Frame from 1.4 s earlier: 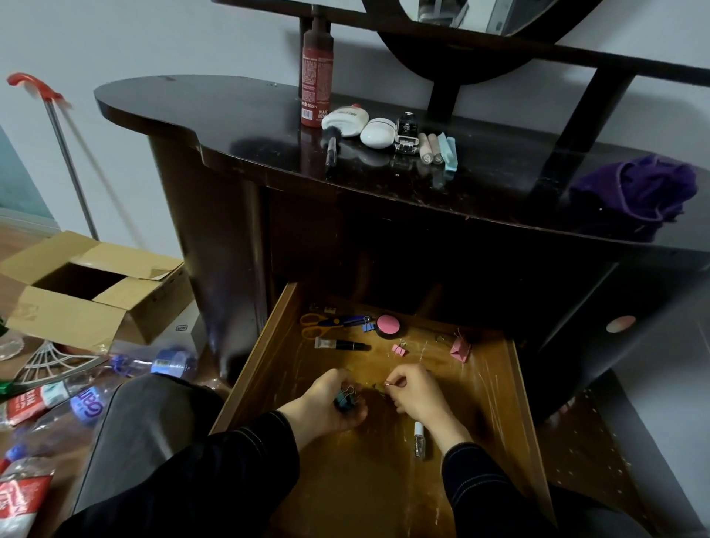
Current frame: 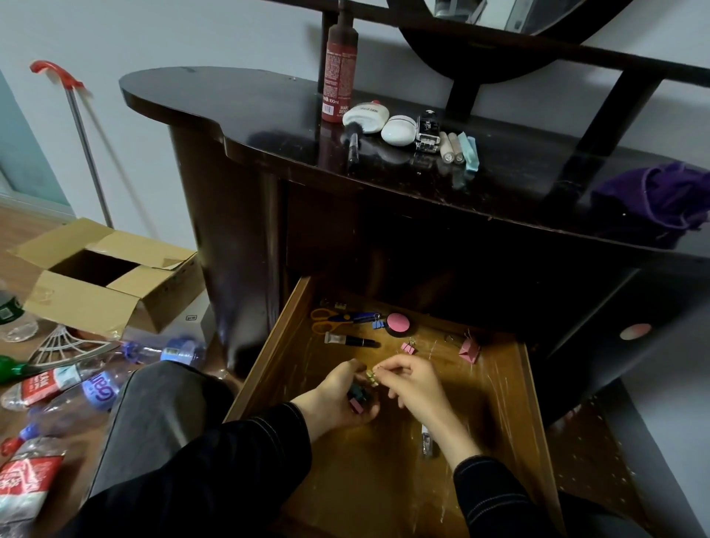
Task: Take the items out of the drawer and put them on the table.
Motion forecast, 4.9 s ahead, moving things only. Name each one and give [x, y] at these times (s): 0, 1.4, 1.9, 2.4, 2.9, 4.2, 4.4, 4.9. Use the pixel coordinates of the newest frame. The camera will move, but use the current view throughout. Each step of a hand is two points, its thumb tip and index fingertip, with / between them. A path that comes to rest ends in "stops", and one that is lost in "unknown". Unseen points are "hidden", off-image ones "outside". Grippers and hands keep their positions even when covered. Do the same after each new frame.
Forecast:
bunch of colored binder clips: [357, 397] [360, 284] [287, 96] [316, 124] [301, 130] stops
small clear bottle with white cap: [427, 441] [444, 293] [371, 134] [367, 141] stops
left hand: [369, 370]/[371, 384] [392, 253]/[382, 291] [313, 85]/[294, 107] [333, 132]/[330, 119] [310, 101]/[305, 96] [355, 343]/[361, 331] [353, 349]/[355, 331] [335, 328]/[340, 328]
right hand: [377, 369]/[373, 370] [440, 272]/[426, 260] [374, 118]/[375, 116] [386, 131]/[379, 138] [406, 127]/[391, 129] [403, 373]/[395, 373] [402, 376]/[394, 375] [365, 325]/[357, 305]

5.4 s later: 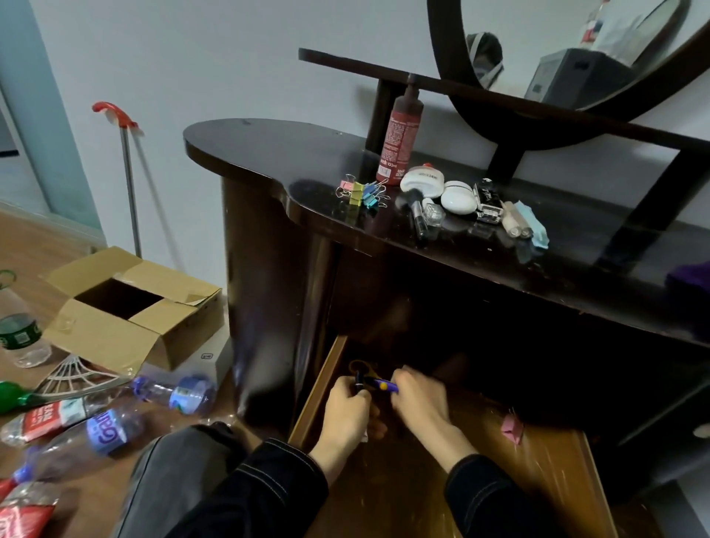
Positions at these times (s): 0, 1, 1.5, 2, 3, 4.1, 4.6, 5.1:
cosmetic tube with black cap: [361, 399] hidden hidden hidden [466, 237] stops
yellow and blue scissors: [375, 380] [647, 237] [578, 222] [558, 231] stops
small pink binder clip: [451, 423] [451, 423] [451, 423] [451, 423] [446, 418] [368, 455] hidden hidden
small blue binder clip: [416, 390] [416, 390] [416, 390] [416, 390] [416, 390] [411, 438] [366, 449] [363, 448]
small yellow binder clip: [371, 365] [371, 365] [371, 365] [371, 365] [371, 365] [371, 365] [371, 365] [383, 385]
left hand: [362, 392]/[361, 377] [486, 209]/[492, 187] [479, 235]/[492, 230] [488, 248]/[491, 217] [387, 442]/[393, 446] [377, 428]/[388, 440] [372, 428]/[382, 440] [353, 420]/[369, 428]
right hand: [395, 389]/[394, 385] [697, 275]/[682, 279] [614, 224]/[600, 239] [626, 287]/[611, 281] [437, 417]/[436, 413] [410, 440]/[407, 429] [411, 427]/[405, 419] [379, 376]/[372, 356]

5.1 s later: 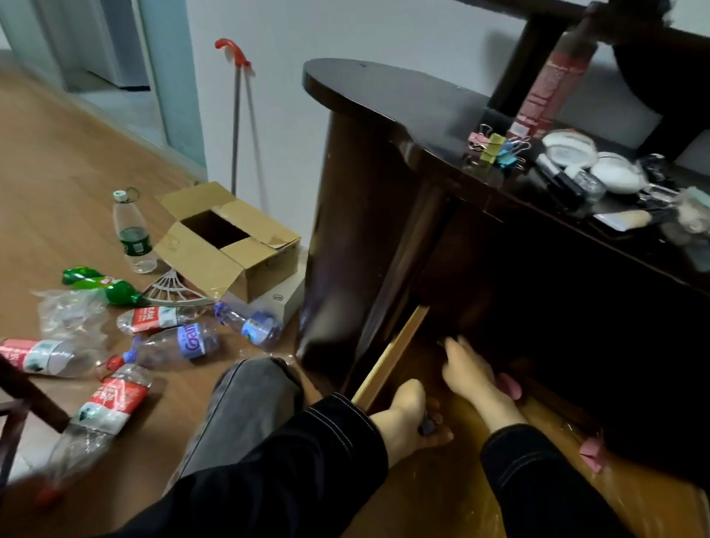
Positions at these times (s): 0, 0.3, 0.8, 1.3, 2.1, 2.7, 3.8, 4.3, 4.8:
round pink compact: [509, 386] [509, 386] [509, 386] [509, 386] [509, 389] [496, 411] [475, 413] [470, 410] [507, 406]
large pink binder clip: [592, 453] [592, 453] [592, 453] [592, 453] [592, 453] [592, 453] [574, 440] [521, 460] [632, 491]
small blue binder clip: [427, 425] [428, 427] [425, 427] [424, 426] [428, 418] [432, 430] [435, 430] [432, 427] [450, 427]
small yellow binder clip: [453, 368] [459, 383] hidden hidden hidden hidden hidden hidden hidden
left hand: [420, 394]/[437, 407] [421, 393]/[436, 401] [425, 398]/[435, 408] [418, 394]/[434, 406] [444, 410]/[441, 416] [460, 404]/[459, 414] [476, 410]/[462, 412] [474, 409]/[459, 412] [518, 412]/[488, 416]
right hand: [450, 358]/[445, 336] [453, 383]/[449, 375] [450, 360]/[448, 347] [447, 366]/[441, 353] [508, 405]/[509, 390] [475, 414]/[499, 399] [568, 441]/[571, 428] [536, 442]/[532, 454] [672, 470]/[648, 483]

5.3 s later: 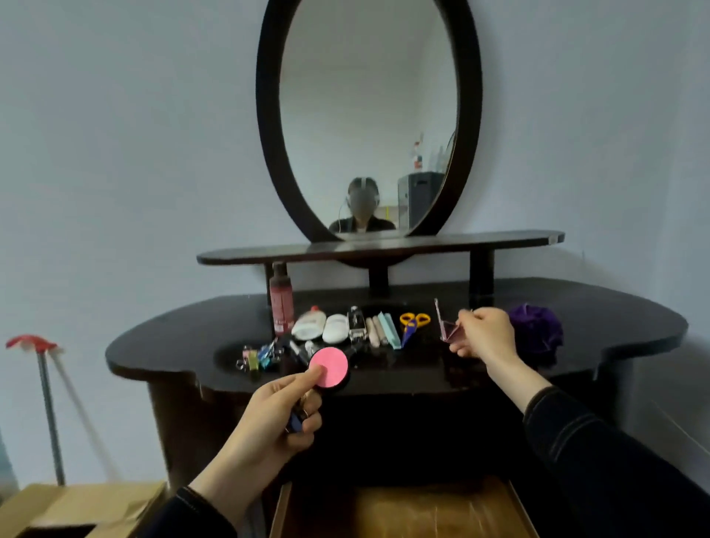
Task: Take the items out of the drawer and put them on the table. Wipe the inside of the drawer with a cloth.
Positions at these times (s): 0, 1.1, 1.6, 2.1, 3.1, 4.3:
round pink compact: [328, 367] [380, 351] hidden hidden [371, 352] [371, 352]
purple cloth: [535, 329] [535, 329] [535, 329] [535, 329] [535, 329] [510, 327]
left hand: [327, 373]/[320, 392] [369, 339]/[372, 354] [223, 322]/[232, 341] [251, 307]/[257, 319] [229, 316]/[244, 320] [367, 381]/[355, 396]
right hand: [464, 314]/[457, 332] [468, 313]/[467, 307] [351, 324]/[349, 330] [359, 315]/[355, 324] [373, 315]/[367, 322] [495, 336]/[518, 320]

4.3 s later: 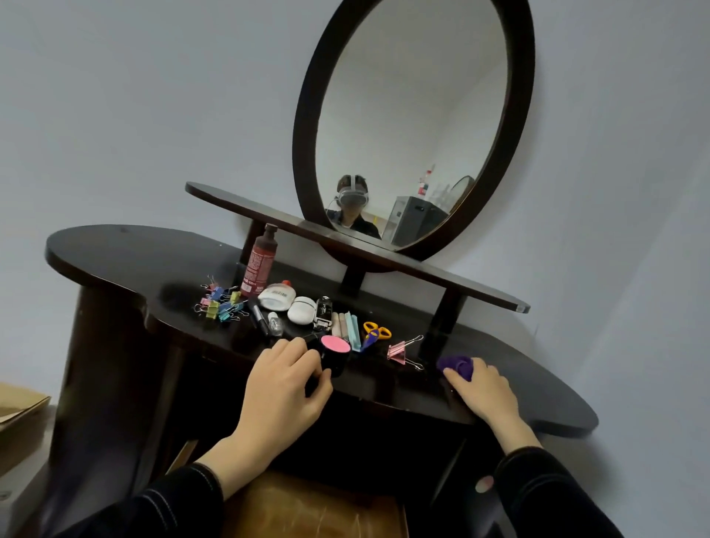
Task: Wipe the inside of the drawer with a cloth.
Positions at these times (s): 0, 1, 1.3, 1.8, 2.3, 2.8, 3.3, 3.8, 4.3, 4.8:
purple cloth: [457, 367] outside outside [216, 472] hidden hidden hidden hidden hidden outside
left hand: [324, 369]/[307, 379] outside outside/[219, 496] [175, 474]/[172, 468] [174, 475]/[172, 470] stops
right hand: [445, 371]/[469, 364] outside outside/[223, 536] [224, 481]/[227, 458] [220, 474]/[218, 465] [211, 484]/[214, 470] [201, 498]/[204, 479] [220, 491]/[223, 474] [189, 533]/[192, 502] outside/[168, 536]

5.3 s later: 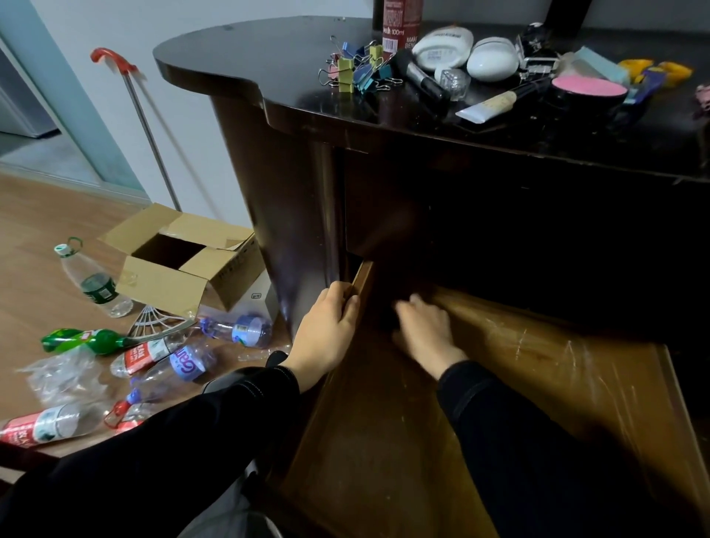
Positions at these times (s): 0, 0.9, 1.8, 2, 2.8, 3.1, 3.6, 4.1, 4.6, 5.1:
purple cloth: [375, 371] [377, 400] hidden hidden [383, 297] [380, 306] [374, 309] [378, 296] [368, 333] [364, 337]
right hand: [401, 328]/[397, 303] [397, 421]/[366, 392] [388, 307]/[388, 296] [389, 307]/[387, 298] [380, 304]/[387, 287] [371, 310]/[381, 292] [372, 314]/[378, 298] [366, 302]/[375, 286] [357, 336]/[364, 316] [357, 342]/[358, 319]

